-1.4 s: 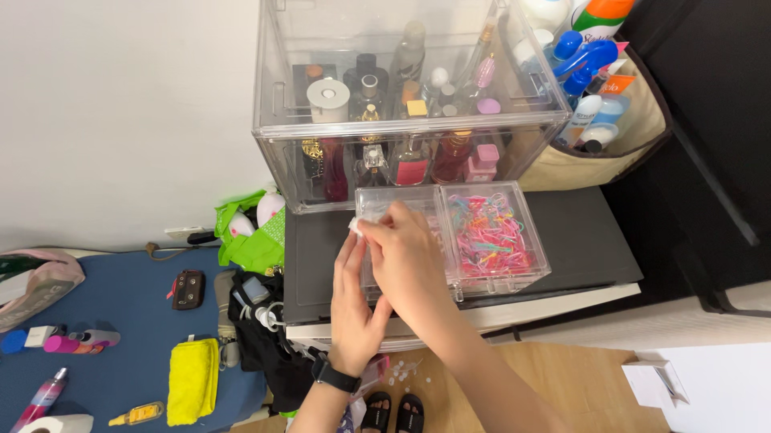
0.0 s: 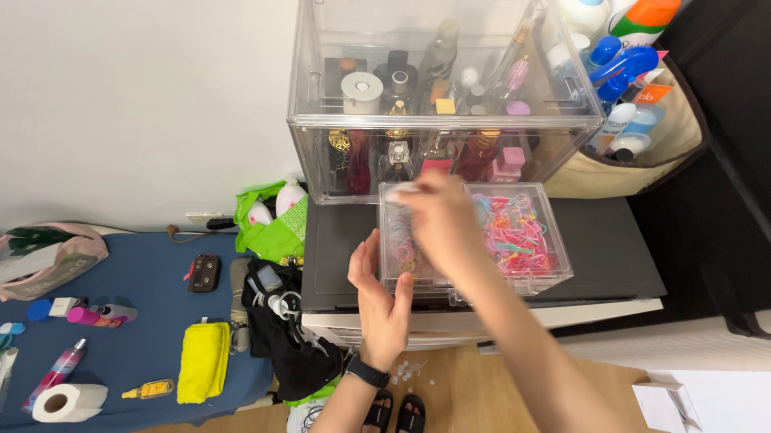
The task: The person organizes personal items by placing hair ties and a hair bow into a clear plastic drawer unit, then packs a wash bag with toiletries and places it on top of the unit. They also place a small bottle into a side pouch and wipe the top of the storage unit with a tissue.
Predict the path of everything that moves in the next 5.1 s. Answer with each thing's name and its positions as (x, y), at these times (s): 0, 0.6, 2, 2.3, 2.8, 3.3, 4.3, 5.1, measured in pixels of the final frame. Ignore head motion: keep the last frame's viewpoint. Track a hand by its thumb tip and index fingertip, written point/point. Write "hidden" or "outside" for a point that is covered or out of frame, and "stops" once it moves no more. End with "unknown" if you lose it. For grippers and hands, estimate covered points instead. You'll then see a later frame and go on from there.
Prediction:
crumpled white tissue: (399, 192) (516, 204) (561, 206) (571, 273) (586, 276) (604, 279) (380, 193) (359, 194)
left hand: (408, 272)/(366, 241) (404, 275)/(377, 249) (508, 282)/(516, 233) (504, 277)/(517, 230) (508, 279)/(519, 232) (512, 274)/(517, 217) (373, 201)/(375, 190) (357, 208)/(360, 192)
right hand: (418, 208)/(396, 195) (523, 219)/(511, 203) (573, 227)/(570, 213) (576, 288)/(573, 273) (550, 242)/(545, 231) (613, 297)/(619, 271) (433, 251)/(425, 225) (429, 254)/(417, 229)

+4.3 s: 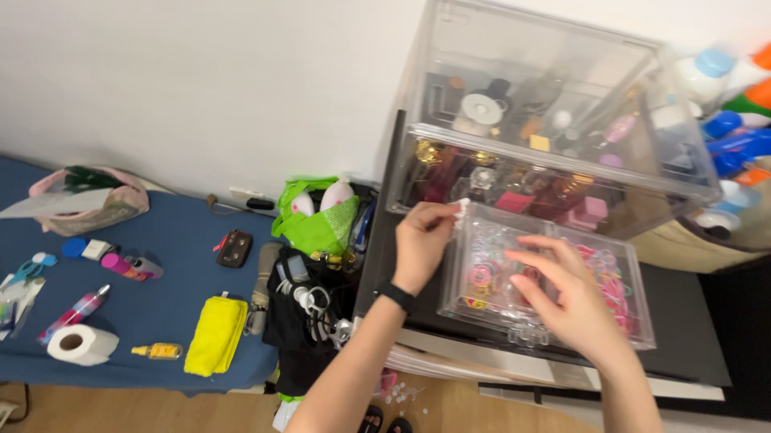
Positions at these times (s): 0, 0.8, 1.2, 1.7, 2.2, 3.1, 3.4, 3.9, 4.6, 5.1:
crumpled white tissue: (461, 210) (449, 208) (436, 233) (430, 286) (515, 264) (628, 270) (496, 224) (626, 246) (607, 353) (605, 349)
left hand: (451, 216)/(458, 206) (443, 221)/(450, 206) (432, 247)/(440, 235) (432, 305)/(439, 282) (500, 296)/(520, 270) (477, 285)/(482, 257) (475, 285)/(482, 256) (463, 281)/(472, 256) stops
right hand: (515, 282)/(511, 254) (510, 284)/(502, 256) (509, 283)/(500, 257) (512, 282)/(505, 256) (528, 280)/(523, 248) (637, 283)/(624, 257) (510, 251)/(488, 227) (636, 253)/(632, 234) (590, 352)/(607, 356) (589, 352)/(606, 350)

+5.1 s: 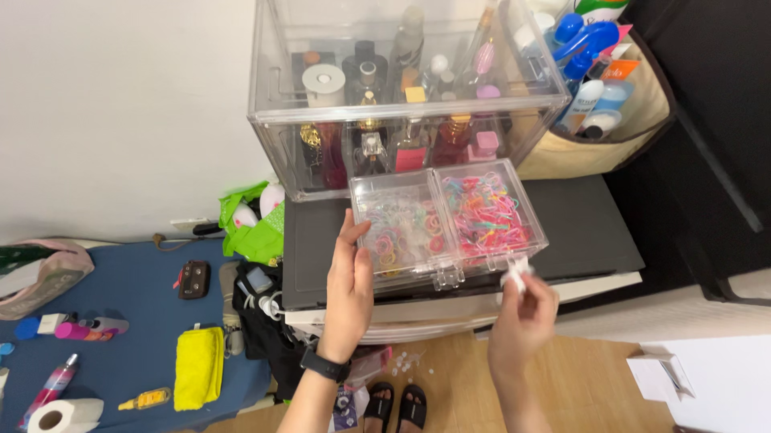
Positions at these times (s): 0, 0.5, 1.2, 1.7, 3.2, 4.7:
small clear plastic drawer unit with hair ties: (445, 223) (448, 221) (446, 221) (443, 217) (442, 224) (447, 238)
crumpled white tissue: (517, 273) (438, 277) (418, 284) (478, 285) (547, 213) (531, 290)
left hand: (360, 252)/(364, 226) (366, 251)/(369, 225) (368, 249)/(367, 224) (365, 249)/(364, 223) (362, 249)/(363, 224) (387, 274)/(355, 238)
right hand: (505, 281)/(518, 274) (430, 297)/(422, 278) (411, 304)/(403, 291) (467, 307)/(462, 298) (564, 207)/(557, 196) (538, 268)/(528, 274)

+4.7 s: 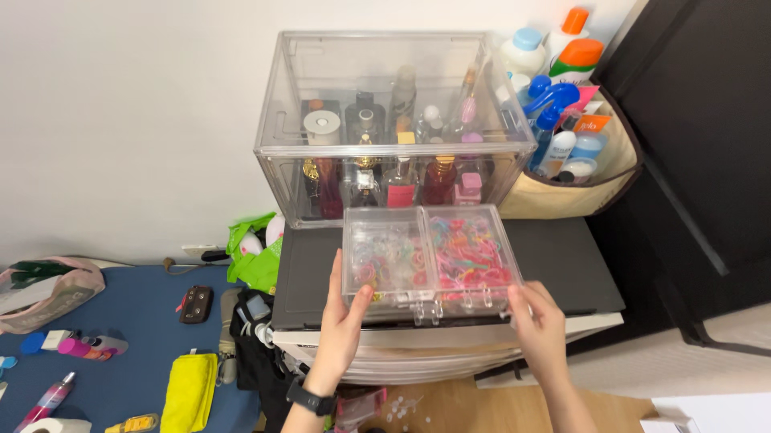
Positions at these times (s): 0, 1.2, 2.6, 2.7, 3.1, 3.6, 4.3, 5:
small clear plastic drawer unit with hair ties: (429, 259) (405, 60) (394, 61) (396, 61) (394, 60) (391, 66) hidden hidden
crumpled white tissue: (507, 313) (521, 117) (516, 130) (516, 129) (511, 130) (527, 149) outside outside
left hand: (368, 287)/(343, 253) (312, 47)/(303, 24) (307, 117)/(295, 73) (308, 120)/(294, 79) (307, 121)/(294, 78) (296, 134)/(261, 86) outside outside
right hand: (514, 292)/(505, 297) (524, 62)/(510, 90) (485, 123)/(483, 111) (484, 121)/(482, 106) (482, 120)/(481, 105) (494, 131)/(511, 103) outside/(103, 431) outside/(73, 425)

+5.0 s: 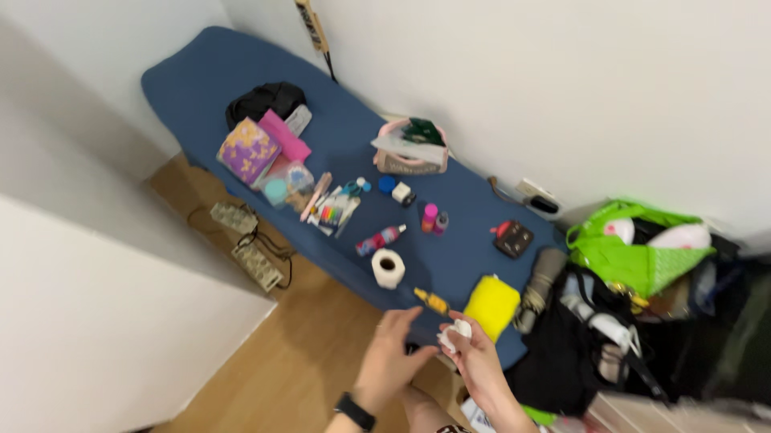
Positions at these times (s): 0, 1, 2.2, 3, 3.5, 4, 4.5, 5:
crumpled white tissue: (455, 336) (439, 258) stops
translucent flat plastic pouch: (410, 149) (410, 149) (394, 155) (355, 105) (334, 167) (360, 198) (365, 225) (360, 182)
dark green sachet packets: (420, 131) (420, 131) (407, 136) (470, 187) (450, 191) stops
left hand: (431, 350)/(416, 309) (367, 165)/(368, 142) (374, 169)/(384, 161) (333, 119)/(334, 115) (311, 178)/(314, 163) (332, 200)/(336, 206) (352, 223)/(341, 223) (381, 164)/(385, 152)
right hand: (452, 330)/(449, 314) (464, 245)/(489, 232) (420, 153)/(419, 141) (483, 208)/(490, 204) (470, 215)/(491, 203) (391, 205)/(392, 199) (410, 195)/(415, 191) (401, 155)/(401, 150)

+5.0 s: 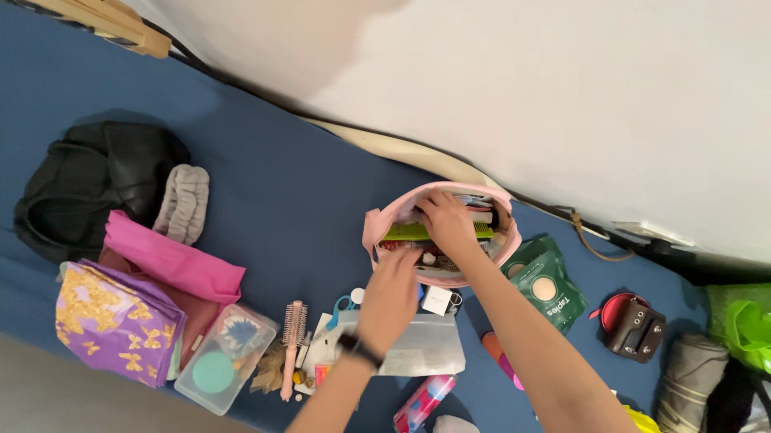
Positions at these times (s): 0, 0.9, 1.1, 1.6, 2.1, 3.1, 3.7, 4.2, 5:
purple hair bow on a card with hair clips: hidden (422, 219) (432, 219) (458, 236) (474, 284) outside outside outside hidden
left hand: (411, 280)/(415, 255) (414, 238)/(412, 210) (414, 244)/(404, 213) (446, 248)/(450, 233) (460, 309)/(470, 301) outside outside outside unknown
right hand: (422, 218)/(419, 206) (433, 223)/(431, 208) (459, 225)/(459, 211) (477, 255)/(469, 246) (503, 307)/(492, 293) outside outside outside unknown

